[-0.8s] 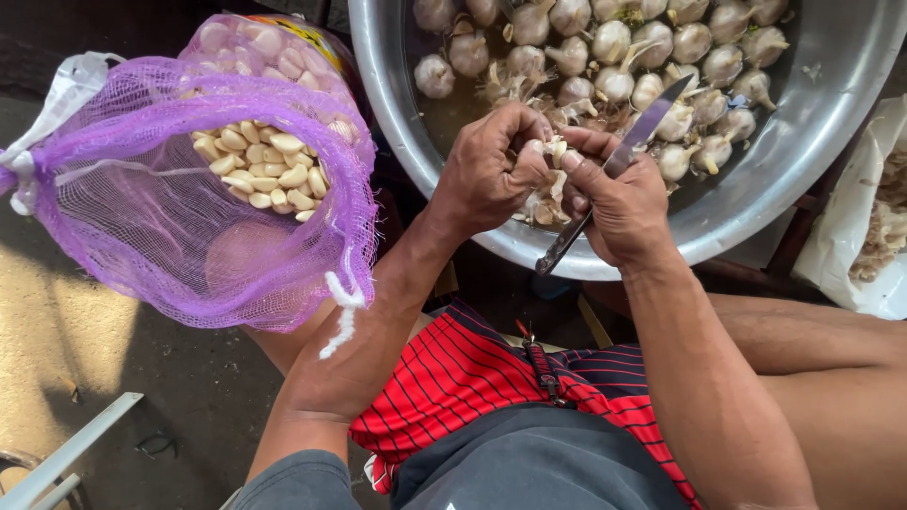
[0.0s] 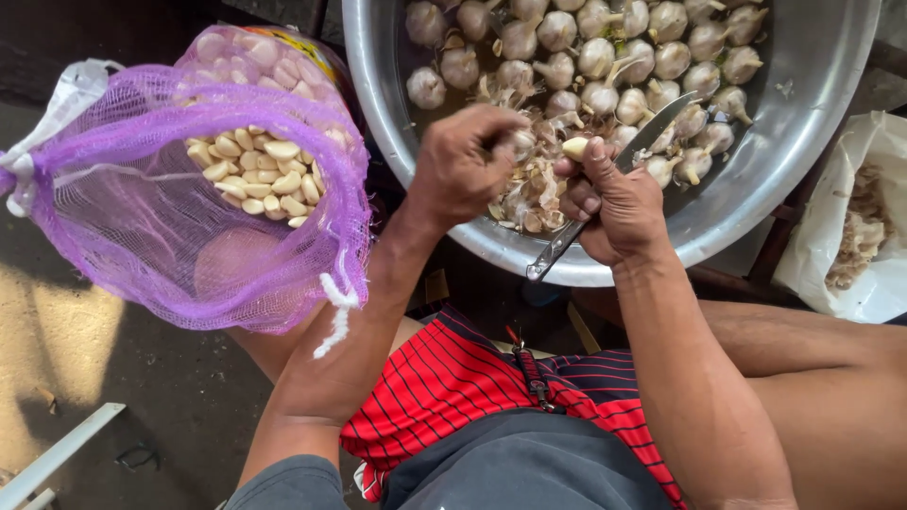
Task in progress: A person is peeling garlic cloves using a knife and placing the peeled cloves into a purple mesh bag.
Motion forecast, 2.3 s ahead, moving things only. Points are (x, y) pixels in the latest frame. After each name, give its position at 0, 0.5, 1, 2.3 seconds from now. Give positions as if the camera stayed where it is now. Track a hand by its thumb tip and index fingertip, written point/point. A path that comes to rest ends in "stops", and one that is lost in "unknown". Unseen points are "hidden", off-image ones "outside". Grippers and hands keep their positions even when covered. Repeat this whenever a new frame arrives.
metal knife: (614, 174) (612, 173) outside (604, 188)
left hand: (511, 147)/(524, 139) (529, 146)/(524, 157) (527, 181)/(504, 196) (548, 175)/(550, 167)
right hand: (591, 143)/(579, 158) (584, 135)/(582, 155) outside (577, 173)/(559, 157)

